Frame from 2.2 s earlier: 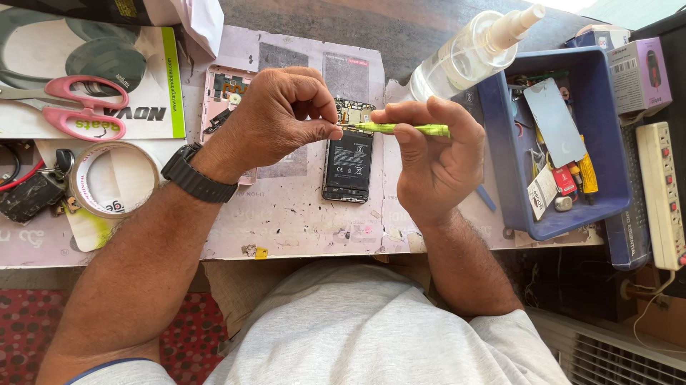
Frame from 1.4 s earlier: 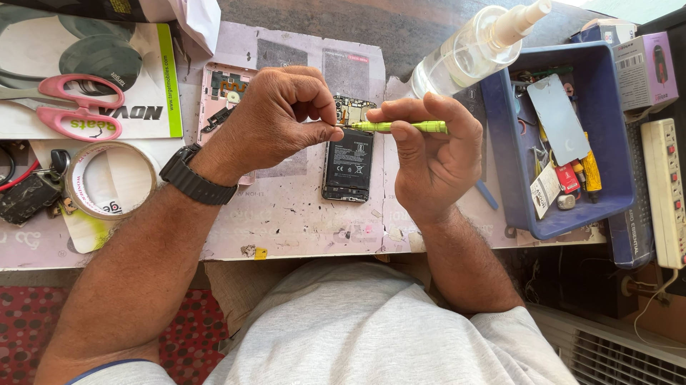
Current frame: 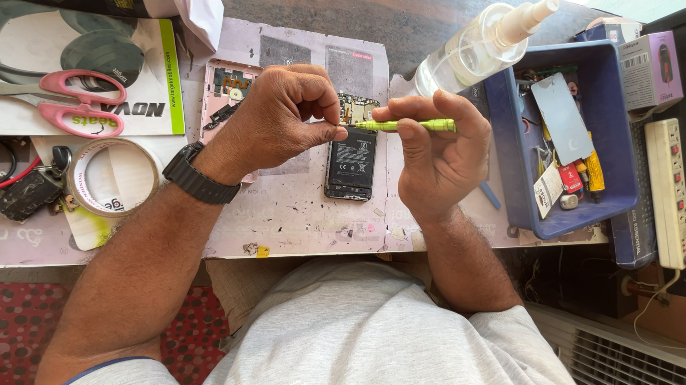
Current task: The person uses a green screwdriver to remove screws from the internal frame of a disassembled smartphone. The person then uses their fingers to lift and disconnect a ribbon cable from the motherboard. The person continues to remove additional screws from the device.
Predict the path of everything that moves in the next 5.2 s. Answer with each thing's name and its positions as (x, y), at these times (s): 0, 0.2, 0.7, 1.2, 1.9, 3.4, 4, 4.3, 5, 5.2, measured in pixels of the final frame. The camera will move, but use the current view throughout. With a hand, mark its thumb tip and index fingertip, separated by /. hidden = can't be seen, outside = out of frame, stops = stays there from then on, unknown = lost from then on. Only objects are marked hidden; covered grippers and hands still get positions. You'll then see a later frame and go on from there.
green screwdriver: (403, 125) (400, 125) (405, 168) (382, 190) (358, 182) (333, 191) (336, 190) hidden hidden hidden
opened smartphone with black battery: (352, 150) (352, 150) (352, 150) (350, 144) (339, 141) (332, 147) (335, 149) (337, 147) (342, 161) (341, 159)
left hand: (348, 137)/(332, 129) (345, 138)/(330, 132) (332, 154)/(327, 134) (331, 170)/(330, 139) (319, 165)/(319, 137) (316, 173)/(318, 144) (318, 173)/(321, 143) (322, 170)/(330, 140) (322, 191)/(332, 157) (322, 189)/(331, 156)
right hand: (406, 126)/(438, 95) (402, 127)/(433, 96) (407, 173)/(428, 149) (376, 194)/(380, 176) (353, 185)/(359, 168) (337, 195)/(332, 173) (339, 195)/(337, 177) (349, 190)/(342, 178) (339, 214)/(334, 197) (340, 207)/(330, 194)

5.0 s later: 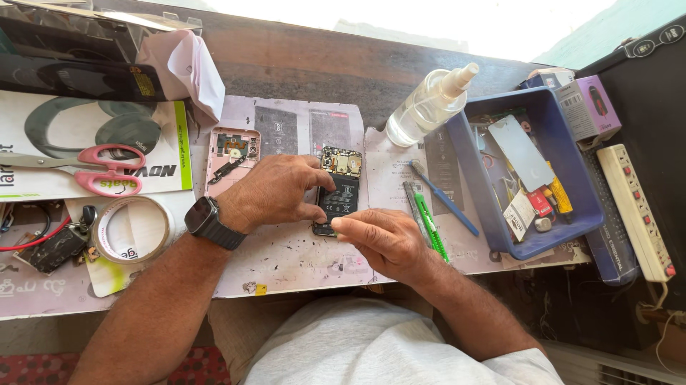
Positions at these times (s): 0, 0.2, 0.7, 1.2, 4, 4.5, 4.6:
opened smartphone with black battery: (339, 192) (339, 191) (341, 192) (343, 194) (358, 187) stops
right hand: (339, 240)/(333, 221) (340, 233)/(329, 218) (342, 244)/(329, 234) (335, 257)/(330, 240) (235, 196)/(225, 180) (243, 195)/(231, 178) (244, 195)/(232, 178)

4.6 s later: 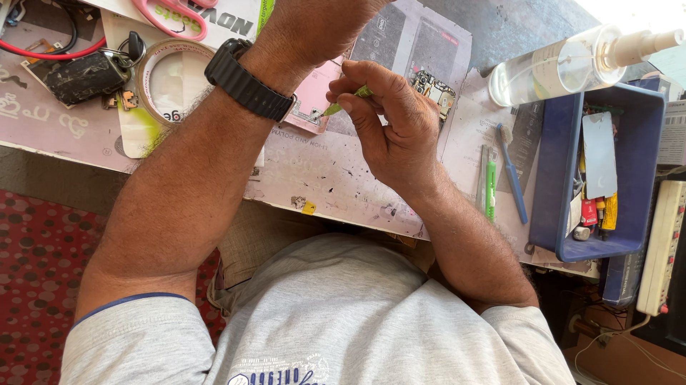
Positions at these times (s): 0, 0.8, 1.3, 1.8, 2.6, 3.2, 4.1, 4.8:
green screwdriver: (347, 102) (533, 122) (544, 119) (559, 117) (584, 126) (574, 123) (529, 200) (542, 181)
opened smartphone with black battery: (431, 98) (431, 98) (431, 98) (431, 98) (431, 98) (431, 98) (462, 138) (475, 126)
right hand: (346, 95)/(350, 66) (562, 117)/(581, 92) (568, 117)/(589, 91) (582, 119)/(604, 95) (588, 133)/(634, 107) (576, 130)/(621, 104) (529, 207)/(561, 186) (546, 189)/(575, 167)

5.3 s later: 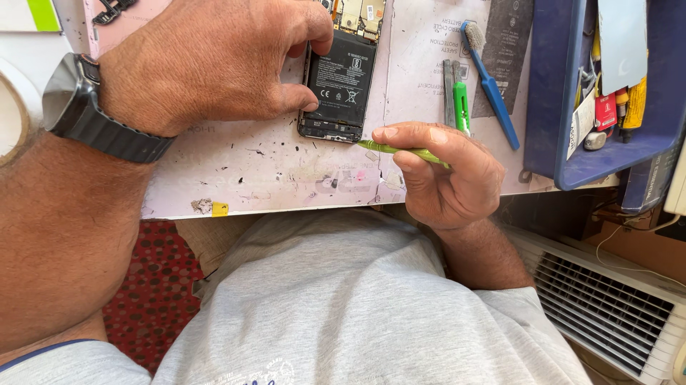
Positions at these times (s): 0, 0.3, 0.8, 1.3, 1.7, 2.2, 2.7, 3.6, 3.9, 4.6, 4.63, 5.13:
green screwdriver: (405, 152) (400, 153) (394, 154) (353, 165) (337, 177) (332, 182) (338, 179) (341, 172) (341, 169) (327, 177) stops
opened smartphone with black battery: (342, 70) (341, 70) (342, 69) (340, 71) (332, 72) (329, 78) (329, 75) (327, 74) (326, 76) (326, 81) (326, 81) (320, 76)
left hand: (310, 102)/(314, 47) (306, 102)/(313, 48) (302, 102)/(311, 52) (299, 106)/(308, 56) (287, 115)/(295, 64) (287, 117)/(295, 63) (289, 114)/(297, 60) (286, 112)/(295, 57) (288, 117)/(296, 60) (288, 115)/(306, 70) (288, 115)/(305, 71) (281, 115)/(298, 71)
right hand: (400, 157)/(396, 131) (395, 157)/(393, 133) (392, 161)/(411, 122) (357, 176)/(371, 147) (354, 178)/(350, 151) (336, 193)/(341, 168) (351, 188)/(347, 156) (352, 177)/(347, 144) (343, 181)/(348, 154) (333, 189)/(337, 172) (332, 190)/(335, 167) (326, 190)/(333, 163)

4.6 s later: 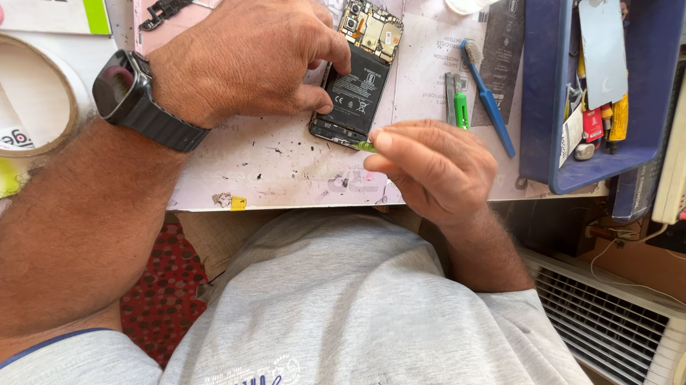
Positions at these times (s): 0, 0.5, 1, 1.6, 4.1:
opened smartphone with black battery: (358, 77) (354, 69) (355, 76) (355, 79) (286, 136)
left hand: (325, 105)/(343, 67) (320, 104)/(338, 66) (320, 107)/(338, 70) (322, 111)/(338, 73) outside
right hand: (370, 161)/(378, 137) (370, 157)/(381, 129) (379, 158)/(386, 132) (374, 162)/(379, 131) (128, 18)/(90, 8)

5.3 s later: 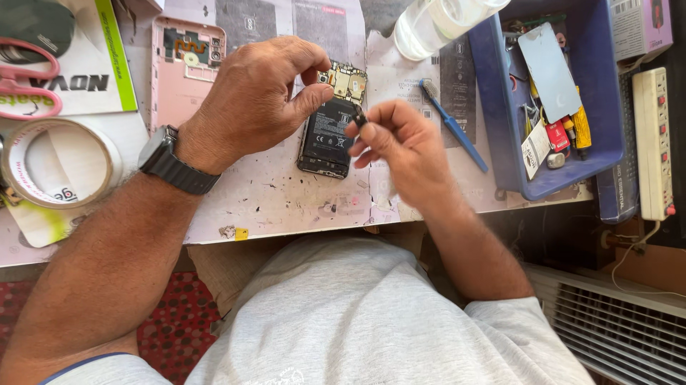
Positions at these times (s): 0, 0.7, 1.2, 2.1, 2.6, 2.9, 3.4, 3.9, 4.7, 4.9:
opened smartphone with black battery: (333, 121) (334, 121) (344, 118) (356, 131) (338, 91) (333, 76) (329, 73) (325, 59) (324, 64) (324, 66)
black plastic phone bracket: (360, 118) (356, 58) (349, 64) hidden hidden hidden (352, 13) (329, 10) (326, 14) (325, 16)
left hand: (330, 91)/(323, 70) (324, 127)/(322, 55) (319, 184)/(321, 106) (327, 157)/(322, 102) unknown
right hand: (366, 128)/(361, 124) (367, 73)/(364, 53) (376, 71)/(375, 66) (377, 81)/(380, 80) (358, 41)/(359, 42) (351, 28)/(356, 30) (360, 19)/(367, 2) (355, 10)/outside (346, 7)/outside (344, 9)/outside

